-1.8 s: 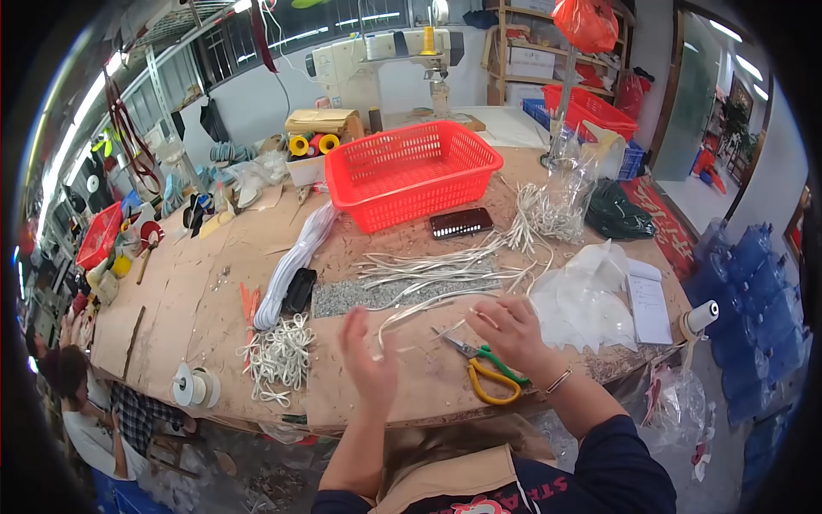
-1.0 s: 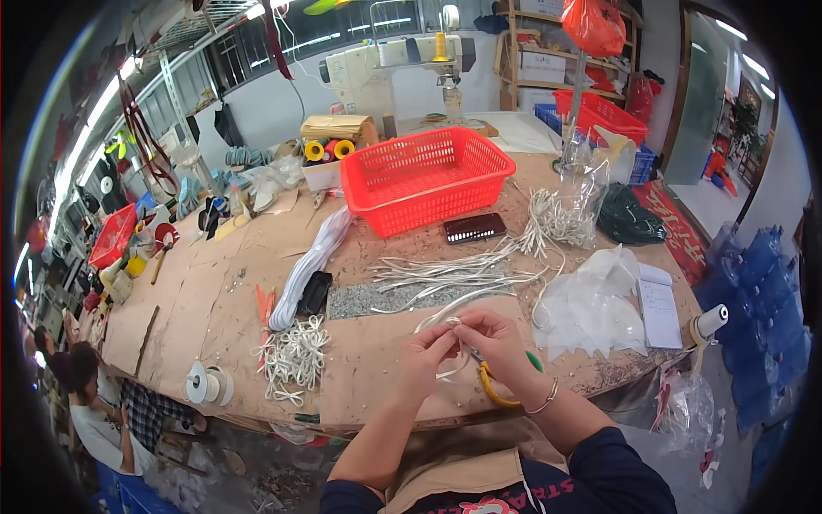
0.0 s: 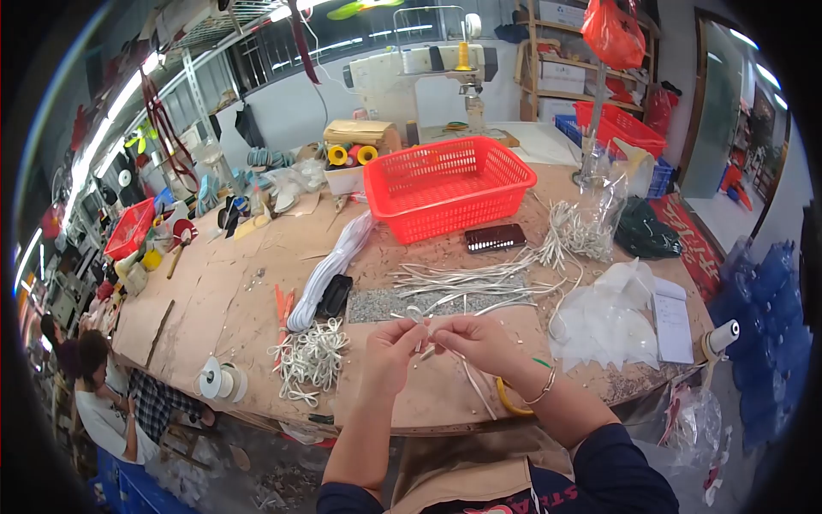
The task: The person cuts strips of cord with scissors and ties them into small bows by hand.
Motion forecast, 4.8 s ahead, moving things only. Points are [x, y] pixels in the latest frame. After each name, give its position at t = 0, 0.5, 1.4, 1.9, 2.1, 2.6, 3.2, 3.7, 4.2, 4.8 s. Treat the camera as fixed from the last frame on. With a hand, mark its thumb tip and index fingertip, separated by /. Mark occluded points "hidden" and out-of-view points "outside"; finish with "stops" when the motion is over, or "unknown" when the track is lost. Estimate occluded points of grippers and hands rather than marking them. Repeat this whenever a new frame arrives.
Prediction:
white cord strip: [425, 325] [432, 331] [459, 338] [469, 353] [473, 350] [470, 350] [474, 349] stops
left hand: [421, 329]/[424, 328] [427, 330]/[432, 325] [452, 352]/[455, 345] [461, 359]/[466, 358] [463, 357]/[466, 353] [466, 353]/[463, 347] [468, 358]/[471, 351] [472, 362]/[471, 352] [471, 366]/[470, 358] [473, 361]/[476, 346]
right hand: [441, 336]/[438, 333] [447, 340]/[443, 333] [475, 352]/[471, 349] [484, 370]/[472, 365] [482, 372]/[471, 364] [479, 363]/[474, 361] [481, 367]/[479, 361] [480, 361]/[487, 362] [477, 361]/[478, 349] [483, 350]/[482, 349]

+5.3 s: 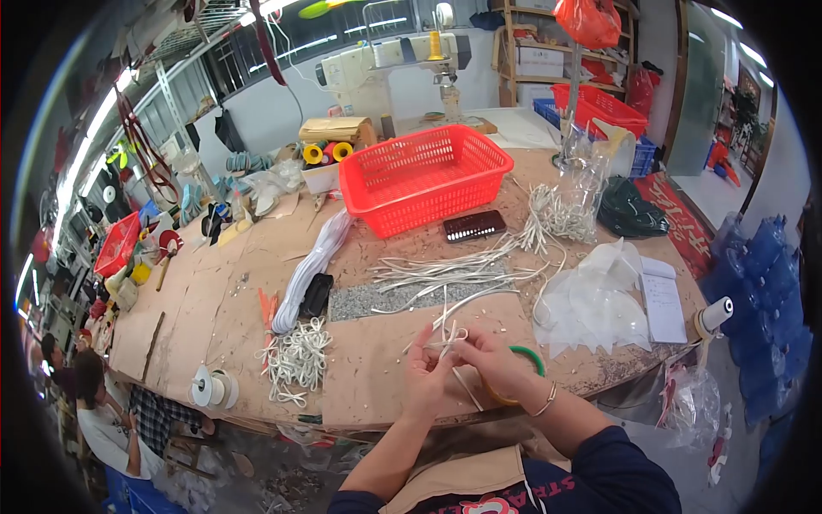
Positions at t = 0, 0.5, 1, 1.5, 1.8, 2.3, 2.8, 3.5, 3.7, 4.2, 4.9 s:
white cord strip: [448, 341] [459, 360] [462, 352] [460, 336] [454, 347] [459, 341] [460, 353] [465, 356] [464, 365] [465, 337] [470, 350]
left hand: [456, 354]/[439, 326] [433, 342]/[420, 315] [206, 392]/[137, 303] [292, 376]/[181, 260] [451, 355]/[445, 333] [445, 346]/[451, 345] [444, 355]/[445, 357] [455, 347]/[455, 337] [457, 364]/[463, 356] [455, 345]/[457, 335] [464, 360]/[467, 364]
right hand: [456, 342]/[453, 345] [468, 371]/[474, 366] [467, 363]/[471, 360] [462, 349]/[466, 349] [466, 355]/[466, 345] [458, 349]/[454, 342] [460, 360]/[461, 358] [465, 379]/[469, 368] [470, 375]/[471, 365] [467, 345]/[464, 349] [470, 356]/[467, 357]

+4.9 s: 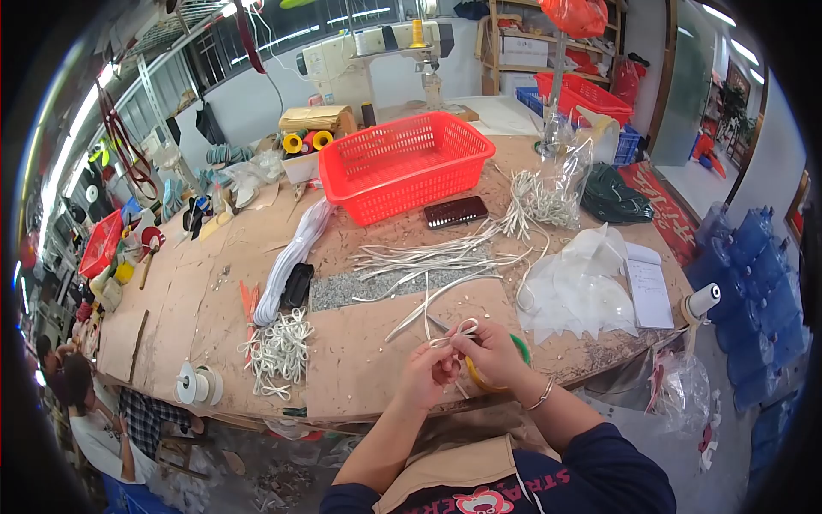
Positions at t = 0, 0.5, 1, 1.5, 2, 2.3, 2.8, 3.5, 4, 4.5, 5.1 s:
white cord strip: [453, 337] [443, 338] [447, 337] [447, 335] [440, 332] [441, 332] [441, 332] [434, 336] stops
left hand: [447, 347]/[450, 351] [434, 353]/[435, 354] [450, 349]/[454, 343] [447, 346]/[451, 340] [430, 339]/[432, 341] [431, 335]/[433, 337] [425, 332]/[421, 335] [436, 337]/[438, 332] [423, 333]/[423, 323] [425, 339]/[414, 331] [416, 333]/[426, 330]
right hand: [453, 343]/[450, 343] [452, 330]/[440, 332] [455, 329]/[451, 333] [453, 327]/[449, 327] [445, 331]/[441, 336] [441, 337]/[438, 337] [440, 334]/[439, 333] [441, 338]/[441, 343] [447, 330]/[445, 331] [434, 338]/[432, 339] [442, 331]/[439, 333]

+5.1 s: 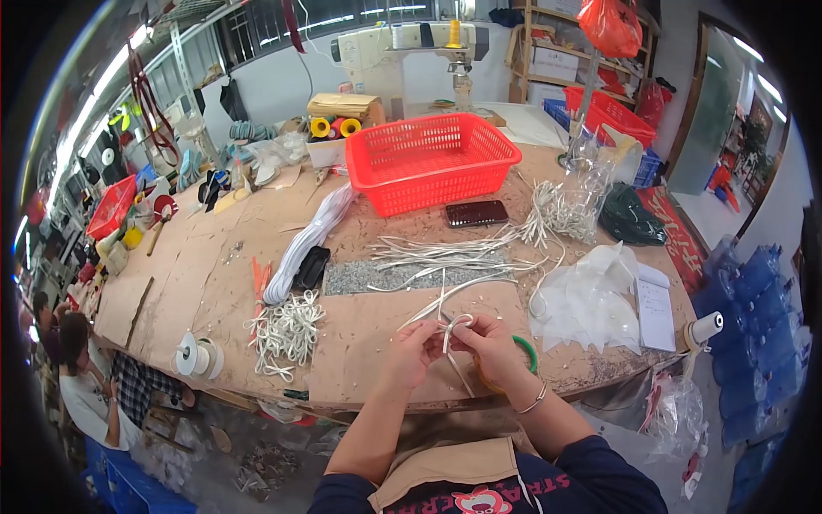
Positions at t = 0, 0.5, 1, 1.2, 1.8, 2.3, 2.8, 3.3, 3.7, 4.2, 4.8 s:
scissors with green and yellow handles: [487, 356] [487, 356] [487, 356] [487, 356] [479, 347] [470, 359] [466, 366] [465, 368] [464, 384] [464, 382] [500, 335]
white cord strip: [450, 326] [450, 332] [449, 328] [445, 329] [413, 323] [409, 331] [410, 334] [412, 336] [392, 327] [389, 325] hidden
left hand: [432, 326]/[441, 325] [448, 333]/[449, 329] [431, 324]/[440, 326] [421, 321]/[441, 326] [416, 317]/[416, 318] [413, 325]/[413, 321] [415, 329]/[412, 326] [416, 331]/[413, 328] [387, 317]/[386, 317] [384, 316]/[383, 312] [443, 319]/[438, 308]
right hand: [459, 326]/[455, 328] [460, 327]/[454, 326] [462, 332]/[458, 330] [462, 334]/[460, 330] [499, 368]/[500, 344] [484, 388]/[470, 352] [471, 398]/[462, 356] [469, 395]/[460, 357] [470, 404]/[459, 374] [468, 404]/[458, 371] [500, 348]/[500, 333]

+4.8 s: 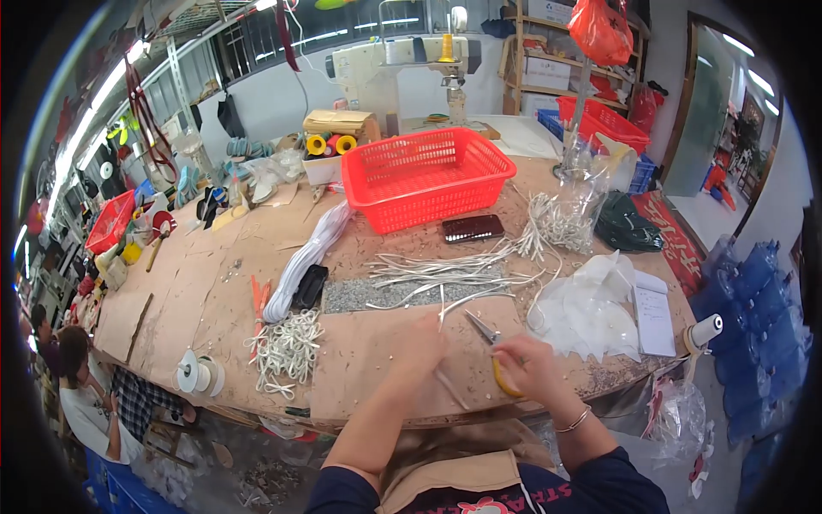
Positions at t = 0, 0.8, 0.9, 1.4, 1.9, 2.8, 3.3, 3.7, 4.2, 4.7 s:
white cord strip: [439, 350] [401, 360] [401, 348] [416, 347] [419, 337] [405, 349] [444, 363] [433, 348] [423, 354] [406, 345]
left hand: [441, 335]/[436, 325] [396, 351]/[404, 354] [402, 357]/[411, 361] [416, 344]/[418, 338] [422, 350]/[427, 342] [398, 341]/[401, 334] [437, 361]/[443, 355] [422, 348]/[428, 341] [406, 342]/[408, 343] [391, 337]/[393, 335]
right hand: [498, 362]/[498, 348] [436, 338]/[413, 322] [444, 330]/[422, 317] [429, 335]/[421, 335] [432, 342]/[429, 338] [442, 374]/[437, 370] [441, 358]/[439, 348] [433, 352]/[434, 338] [473, 337]/[467, 340] [462, 357]/[463, 358]

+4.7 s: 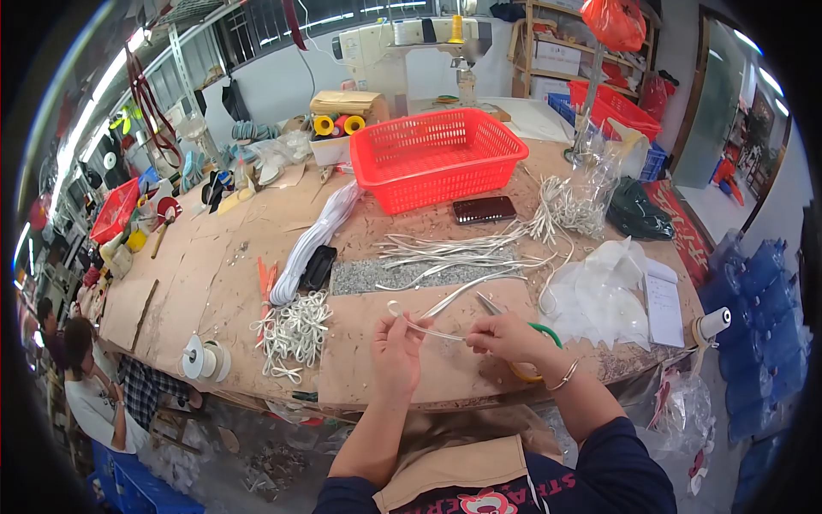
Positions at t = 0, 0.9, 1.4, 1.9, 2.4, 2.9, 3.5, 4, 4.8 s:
white cord strip: [419, 328] [454, 330] [454, 341] [460, 342] [457, 342] [468, 353] [463, 351] [467, 350] [474, 334]
left hand: [402, 319]/[404, 317] [447, 333]/[448, 326] [442, 342]/[448, 337] [450, 350]/[450, 339] [454, 352]/[454, 342] [456, 358]/[459, 349] [470, 358]/[465, 331] [473, 361]/[468, 330] [453, 338]/[455, 332]
right hand: [474, 341]/[475, 341] [462, 332]/[464, 328] [463, 357]/[452, 347] [460, 354]/[462, 353] [451, 354]/[459, 355] [462, 347]/[467, 337] [476, 337]/[479, 339] [478, 333]/[484, 335] [477, 348]/[475, 332]

